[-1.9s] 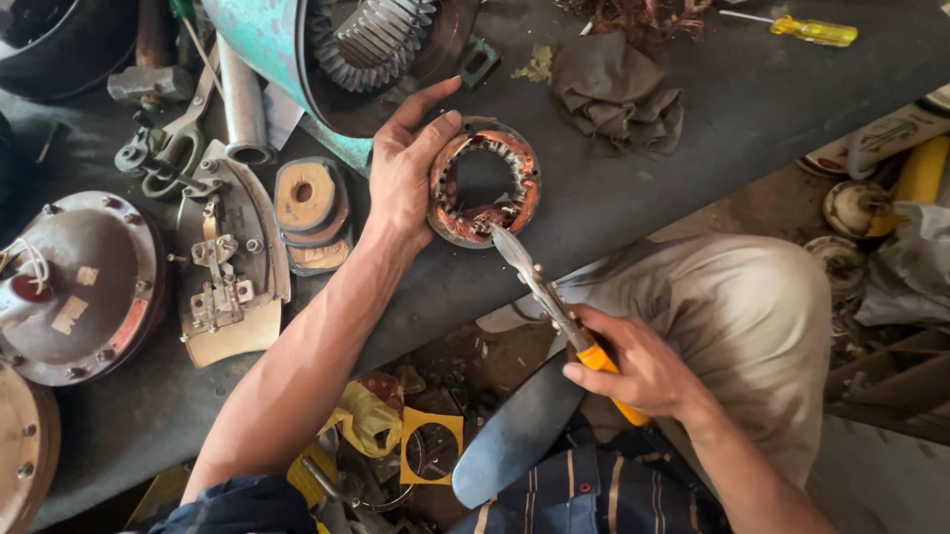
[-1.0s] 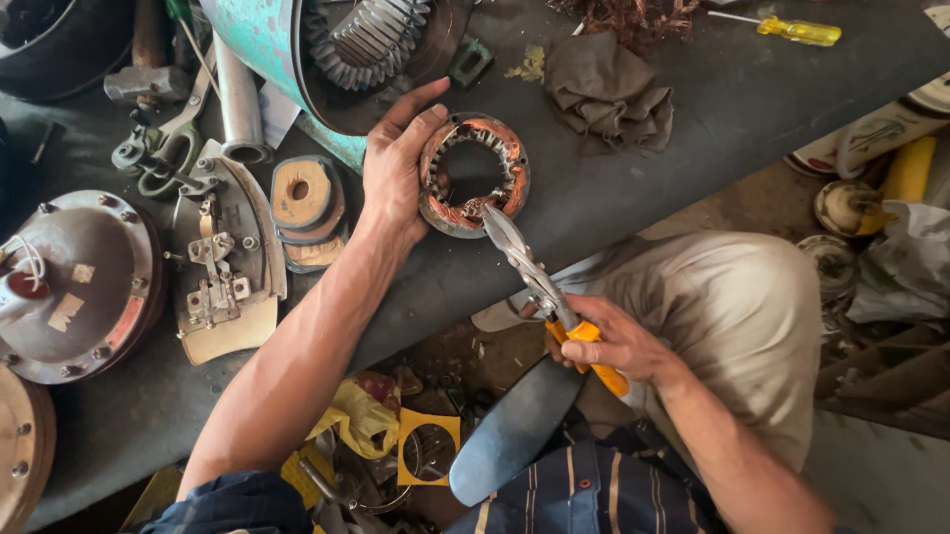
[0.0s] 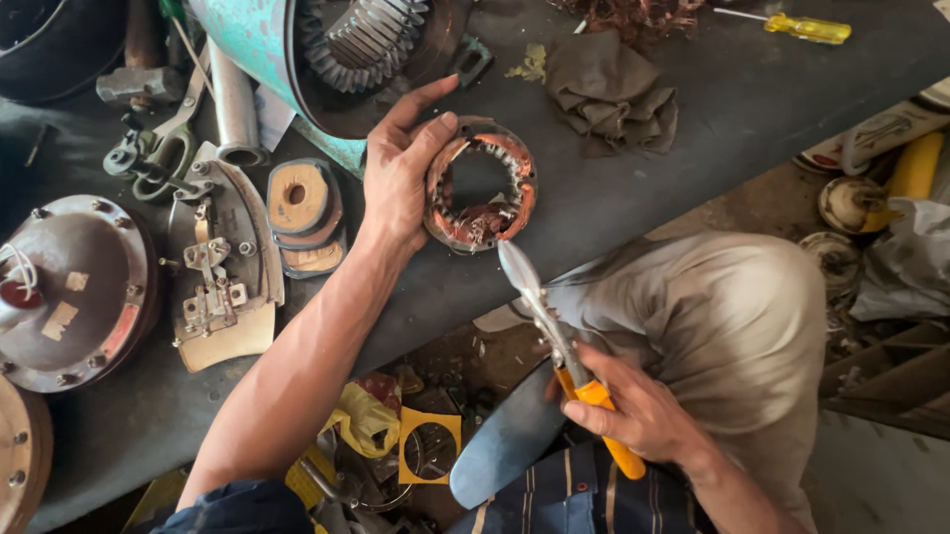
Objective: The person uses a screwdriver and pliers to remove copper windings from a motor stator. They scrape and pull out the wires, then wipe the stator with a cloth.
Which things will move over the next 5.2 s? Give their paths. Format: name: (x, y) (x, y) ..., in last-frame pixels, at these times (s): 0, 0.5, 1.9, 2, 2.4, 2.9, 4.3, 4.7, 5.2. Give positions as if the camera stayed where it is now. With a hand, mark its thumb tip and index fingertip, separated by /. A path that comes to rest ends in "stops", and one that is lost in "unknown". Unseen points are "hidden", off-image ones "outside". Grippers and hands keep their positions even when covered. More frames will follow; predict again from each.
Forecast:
round motor stator with copper windings: (481, 182) (490, 202) (475, 180) stops
orange-handled tin snips: (567, 360) (567, 370) (570, 334) (564, 327) (611, 325) (631, 128) stops
left hand: (451, 120)/(453, 81) (474, 136)/(468, 80) (439, 113)/(446, 84) (442, 114)/(448, 86) (445, 114)/(452, 86) (452, 117)/(462, 90) (456, 125)/(458, 91) stops
right hand: (565, 412)/(551, 368) (566, 418)/(538, 360) (567, 382)/(554, 324) (575, 376)/(532, 327) (625, 378)/(585, 324) (600, 164)/(652, 70) (501, 202)/(507, 184) (505, 193)/(503, 173) (503, 199)/(510, 186)

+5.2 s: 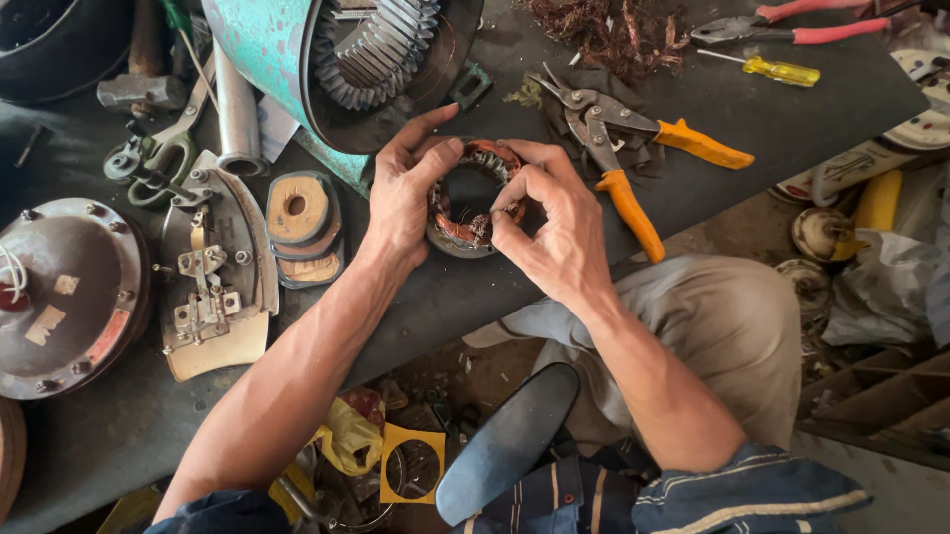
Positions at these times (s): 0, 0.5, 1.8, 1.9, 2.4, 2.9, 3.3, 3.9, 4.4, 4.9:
orange-handled tin snips: (628, 150) (628, 150) (556, 371) (555, 370) (551, 366) (565, 366) (566, 371) (531, 312) (550, 358) (543, 339)
left hand: (457, 148)/(455, 109) (475, 153)/(483, 116) (491, 174)/(500, 129) (491, 173)/(500, 130) (480, 161)/(484, 119) (486, 165)/(483, 114) (496, 176)/(487, 116) (458, 136)/(455, 102) (468, 145)/(459, 107) (460, 138)/(457, 106)
right hand: (497, 217)/(504, 205) (607, 191)/(640, 120) (587, 436)/(551, 376) (584, 433)/(548, 368) (558, 420)/(546, 347) (573, 418)/(565, 349) (577, 423)/(558, 374) (533, 366)/(544, 314) (563, 409)/(536, 377) (550, 385)/(525, 355)

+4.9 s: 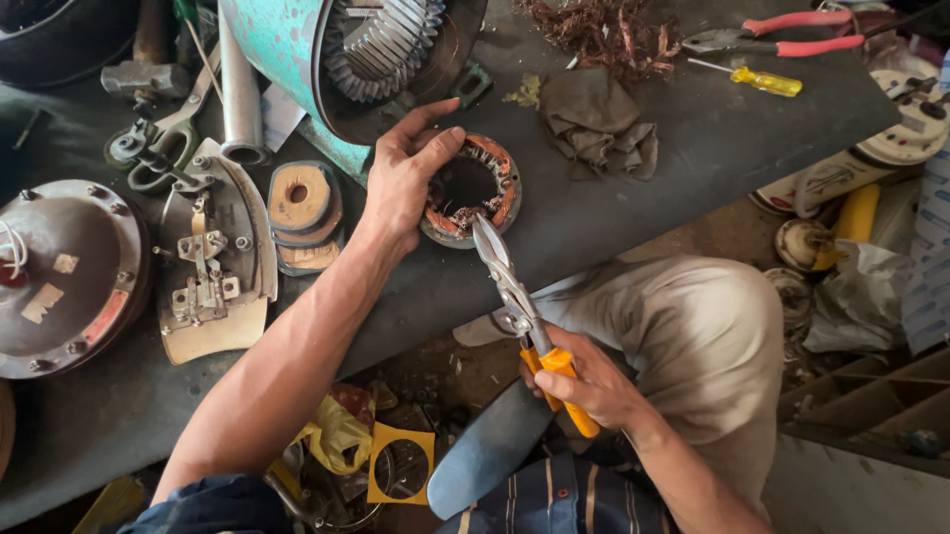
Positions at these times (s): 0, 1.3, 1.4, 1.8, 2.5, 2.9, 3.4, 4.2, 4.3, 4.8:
round motor stator with copper windings: (469, 190) (471, 193) (470, 194) (468, 193) (475, 196) (482, 196) (491, 206) (487, 201) (487, 201) (482, 196)
orange-handled tin snips: (536, 332) (607, 135) (607, 135) (607, 135) (607, 135) (607, 135) (635, 223) (563, 364) (564, 363) (548, 347)
left hand: (458, 137)/(456, 106) (458, 137)/(462, 117) (458, 136)/(464, 114) (462, 135)/(466, 113) (465, 139)/(469, 113) (466, 146)/(480, 113) (485, 177)/(501, 126) (480, 168)/(495, 132) (477, 167)/(492, 131) (481, 150)/(482, 121)
right hand: (541, 381)/(517, 352) (543, 224)/(551, 163) (506, 245)/(505, 202) (479, 222)/(482, 212) (498, 204)/(485, 185) (607, 233)/(649, 123) (653, 314)/(666, 222) (594, 430)/(566, 350) (591, 428)/(563, 349) (552, 398)/(556, 308)

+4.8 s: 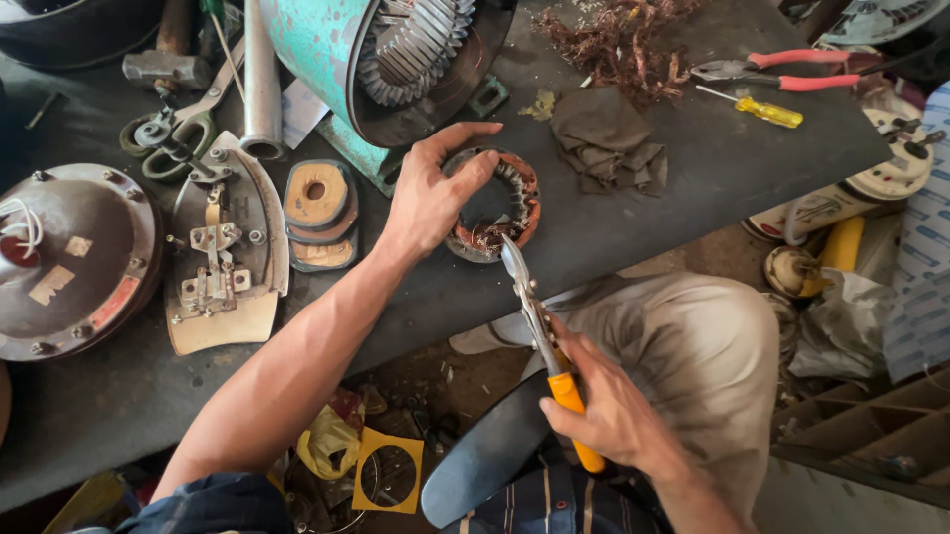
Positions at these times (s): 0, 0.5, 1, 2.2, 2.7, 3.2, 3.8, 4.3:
orange-handled tin snips: (551, 356) (547, 336) (554, 346) (575, 327) (612, 165) stops
right hand: (548, 408)/(554, 320) (541, 388)/(528, 342) (554, 399)/(534, 348) (562, 375)/(578, 309) (591, 208)/(624, 127) (505, 245)/(503, 208) (521, 227)/(520, 214) (511, 227)/(516, 214)

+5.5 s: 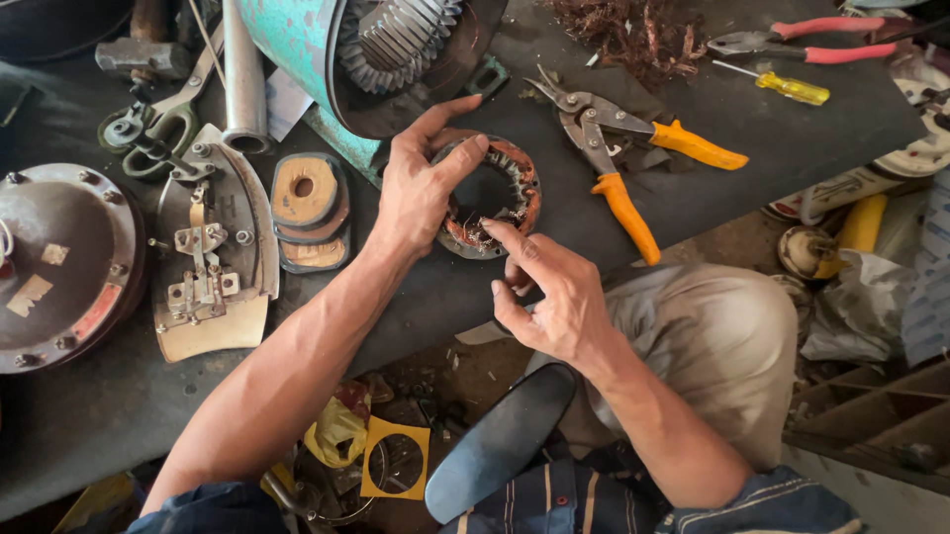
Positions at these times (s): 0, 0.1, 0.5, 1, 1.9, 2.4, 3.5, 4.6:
round motor stator with copper windings: (487, 196) (486, 196) (486, 196) (491, 201) (495, 200) (492, 198) (485, 192) (508, 223)
orange-handled tin snips: (622, 150) (622, 150) (622, 150) (622, 150) (622, 150) (622, 150) (576, 385) (586, 388)
left hand: (483, 146)/(477, 101) (484, 147)/(478, 102) (482, 146)/(477, 101) (493, 152)/(485, 99) (499, 156)/(491, 99) (501, 162)/(499, 97) (481, 160)/(509, 130) (521, 198)/(534, 151)
right hand: (502, 280)/(491, 217) (503, 283)/(497, 217) (495, 294)/(494, 222) (521, 277)/(522, 205) (509, 222)/(530, 144) (610, 216)/(670, 124) (614, 453)/(562, 370) (621, 450)/(579, 396)

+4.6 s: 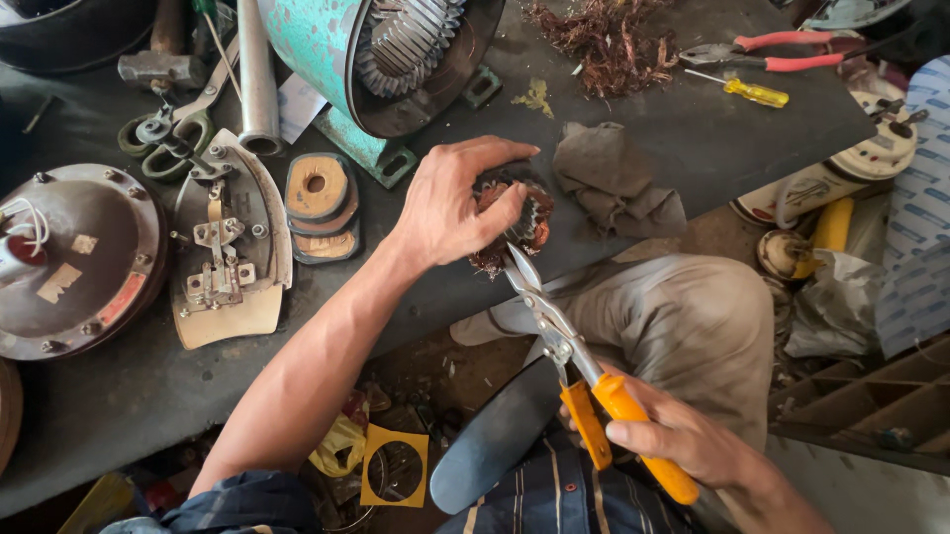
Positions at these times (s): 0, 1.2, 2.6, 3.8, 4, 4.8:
round motor stator with copper windings: (505, 218) (489, 188) (474, 192) (476, 193) (476, 194) (488, 202)
orange-handled tin snips: (583, 371) (553, 330) (525, 320) (547, 327) (535, 302) (620, 152)
left hand: (516, 194)/(527, 152) (513, 142)/(509, 132) (475, 132)/(485, 132) (480, 135)/(485, 132) (479, 133)/(485, 127) (500, 154)/(503, 125)
right hand: (618, 434)/(576, 388) (548, 376)/(553, 318) (529, 365)/(533, 302) (546, 374)/(539, 324) (540, 348)/(550, 289) (611, 198)/(649, 117)

